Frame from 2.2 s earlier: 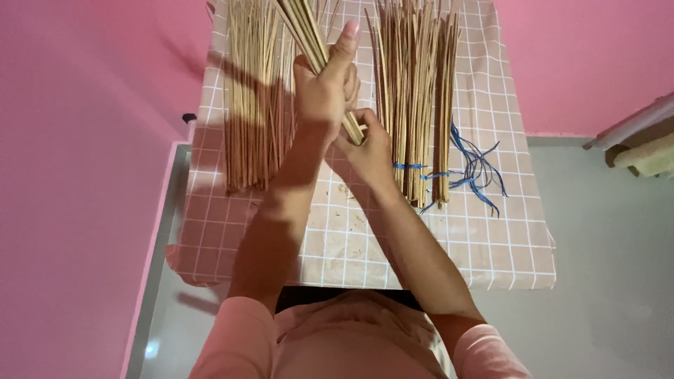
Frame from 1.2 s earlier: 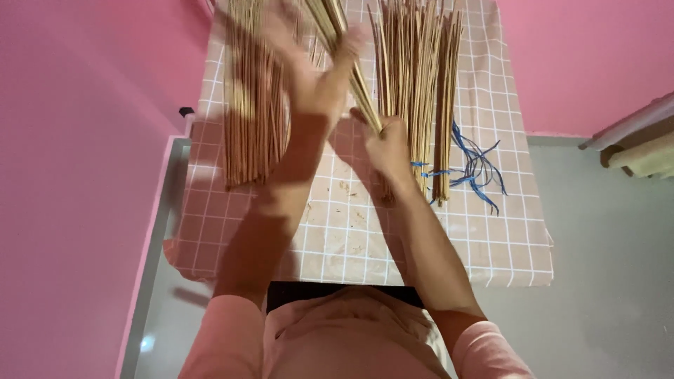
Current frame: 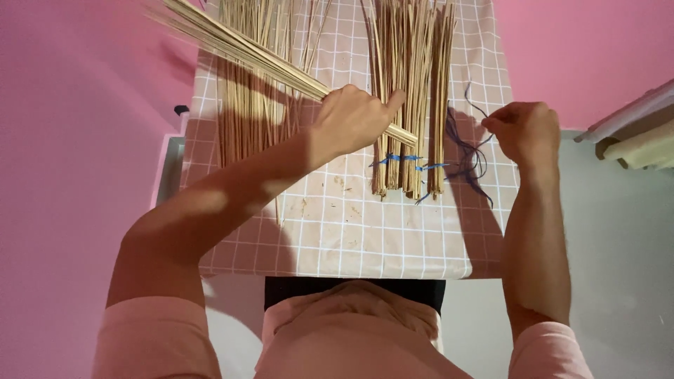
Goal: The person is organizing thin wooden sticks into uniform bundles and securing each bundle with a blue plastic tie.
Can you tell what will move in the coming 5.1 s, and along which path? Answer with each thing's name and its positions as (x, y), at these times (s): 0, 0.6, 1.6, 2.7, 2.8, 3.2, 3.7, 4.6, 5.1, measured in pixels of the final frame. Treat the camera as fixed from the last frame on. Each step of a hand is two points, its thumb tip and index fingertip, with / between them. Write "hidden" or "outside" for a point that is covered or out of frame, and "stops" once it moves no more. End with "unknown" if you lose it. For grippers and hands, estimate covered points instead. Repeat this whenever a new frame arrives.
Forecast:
bundle of thin wooden sticks: (290, 76) (291, 86) (283, 80) (443, 43) (426, 58) (396, 81) (365, 97) (356, 105) (357, 110)
blue plastic tie: (480, 111) (420, 118) (387, 154) (471, 67) (454, 85) (432, 110) (391, 138) (380, 164) (385, 165)
left hand: (375, 108)/(394, 91) (381, 111)/(384, 114) (365, 107)/(363, 120) (502, 49)/(487, 40) (478, 86)/(470, 66) (426, 100)/(440, 84) (385, 131)/(385, 134) (380, 152)/(382, 73) (387, 166)/(385, 141)
right hand: (489, 127)/(493, 121) (438, 127)/(438, 124) (389, 159)/(383, 161) (468, 103)/(474, 100) (460, 116)/(463, 110) (451, 114)/(457, 108) (402, 123)/(410, 105) (386, 156)/(385, 148) (380, 161)/(382, 151)

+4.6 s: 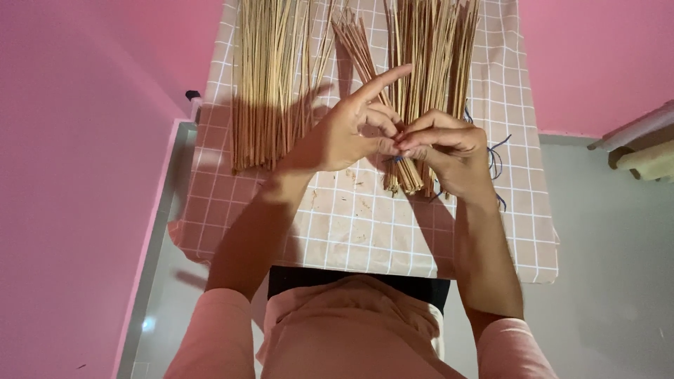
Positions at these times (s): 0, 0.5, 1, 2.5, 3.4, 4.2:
bundle of thin wooden sticks: (377, 97) (378, 101) (380, 102) (381, 110) (450, 102) (448, 95)
blue plastic tie: (398, 158) (402, 160) (399, 162) (408, 166) (480, 177) hidden
bundle of thin wooden sticks: hidden hidden hidden (297, 84) (297, 84) (286, 69)
left hand: (398, 146)/(407, 64) (405, 161)/(405, 135) (393, 159)/(398, 122) (401, 165)/(407, 163) (358, 138)/(357, 118) (298, 80)/(282, 50)
right hand: (404, 151)/(404, 142) (398, 156)/(401, 145) (398, 156)/(399, 153) (413, 163)/(414, 176) (460, 180)/(458, 144) (434, 163)/(442, 134)

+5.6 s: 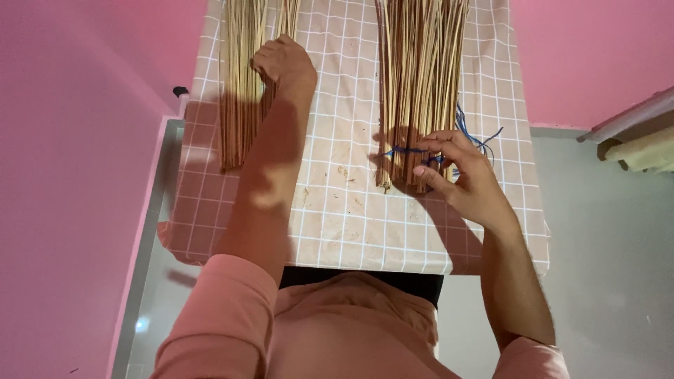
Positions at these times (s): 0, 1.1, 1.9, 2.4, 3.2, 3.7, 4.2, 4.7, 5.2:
bundle of thin wooden sticks: (280, 63) (295, 52) hidden hidden (390, 45) (379, 38) (376, 50) (367, 46) (352, 43)
left hand: (298, 68)/(275, 48) (299, 66)/(292, 62) unknown
right hand: (416, 174)/(416, 149) (410, 177)/(408, 151) (408, 169)/(404, 142) (424, 72)/(432, 44) (358, 18)/(366, 33) (337, 43)/(350, 72) unknown

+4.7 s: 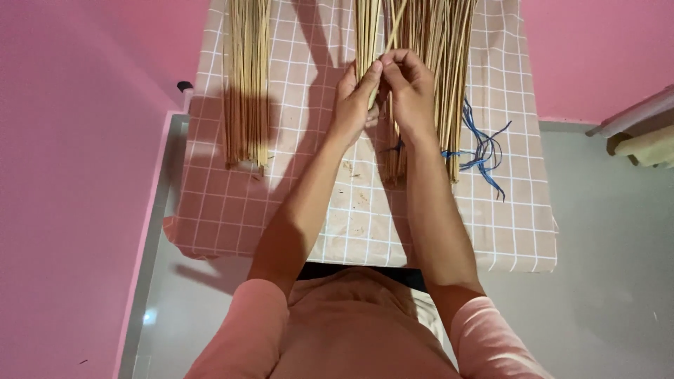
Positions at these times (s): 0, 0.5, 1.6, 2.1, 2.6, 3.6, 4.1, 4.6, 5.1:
bundle of thin wooden sticks: (368, 42) (352, 40) (344, 44) (362, 44) (367, 45) (371, 45) (366, 44) (357, 45) (369, 46)
left hand: (375, 68)/(382, 67) (364, 78)/(372, 80) (361, 83)/(363, 83) (377, 93)/(373, 81) (378, 92)/(379, 88) (378, 91)/(380, 83) (382, 94)/(378, 88) (370, 89)/(372, 79) (384, 99)/(379, 87)
right hand: (386, 65)/(380, 62) (424, 61)/(404, 66) (417, 64)/(391, 70) (396, 72)/(380, 72) (392, 74)/(384, 77) (405, 68)/(390, 77) (403, 69)/(387, 73) (400, 75)/(389, 79) (390, 77)/(385, 75)

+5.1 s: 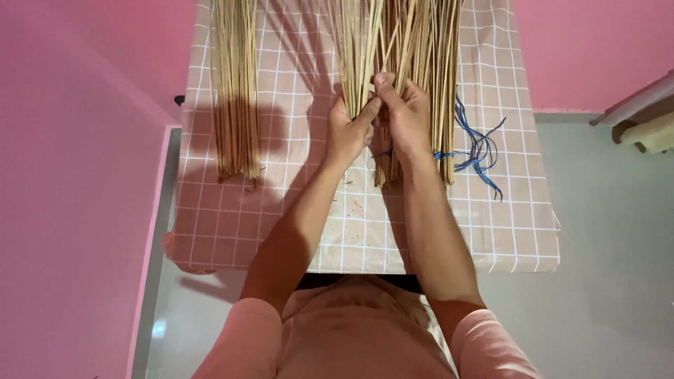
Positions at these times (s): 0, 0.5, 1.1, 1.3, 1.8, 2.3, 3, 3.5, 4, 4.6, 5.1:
bundle of thin wooden sticks: (357, 51) (344, 50) (345, 49) (347, 50) (342, 49) (353, 49) (357, 51) (346, 50) (330, 51) (313, 52) (330, 52)
left hand: (375, 102)/(370, 91) (363, 91)/(366, 89) (361, 88)/(366, 86) (367, 94)/(365, 91) (360, 90)/(364, 86) (367, 96)/(371, 91) (368, 90)/(367, 93) (369, 95)/(368, 92) (350, 88)/(355, 80) (342, 83)/(351, 98) (350, 81)/(356, 93)
right hand: (379, 80)/(374, 78) (405, 68)/(387, 77) (411, 67)/(396, 74) (409, 66)/(394, 84) (400, 69)/(384, 85) (383, 77)/(376, 84) (380, 78)/(377, 84) (395, 70)/(382, 74) (425, 66)/(408, 78) (410, 80)/(387, 118) (407, 68)/(393, 100)

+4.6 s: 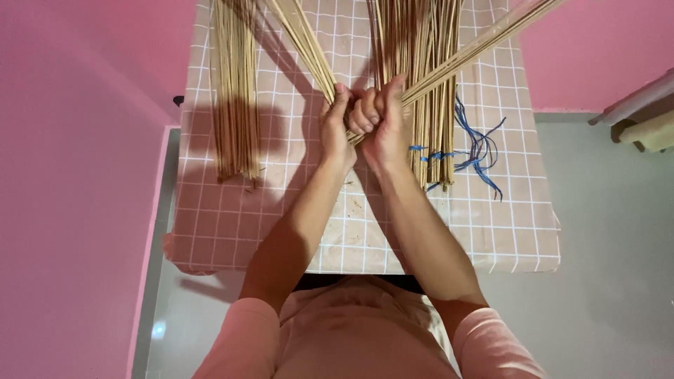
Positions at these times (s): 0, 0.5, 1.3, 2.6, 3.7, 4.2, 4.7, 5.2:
bundle of thin wooden sticks: (312, 53) (328, 53) (415, 59) (373, 55) (362, 51) (353, 53) (348, 49) (361, 50)
left hand: (341, 83)/(349, 98) (349, 81)/(354, 93) (378, 120)/(380, 117) (377, 116)/(379, 109) (369, 99)/(372, 94) (362, 93)/(365, 82) (367, 94)/(348, 76) (363, 90)/(365, 98)
right hand: (408, 80)/(386, 118) (405, 68)/(391, 100) (366, 91)/(374, 75) (344, 94)/(353, 78) (376, 83)/(373, 83) (391, 76)/(382, 79) (393, 67)/(386, 88) (379, 81)/(375, 83)

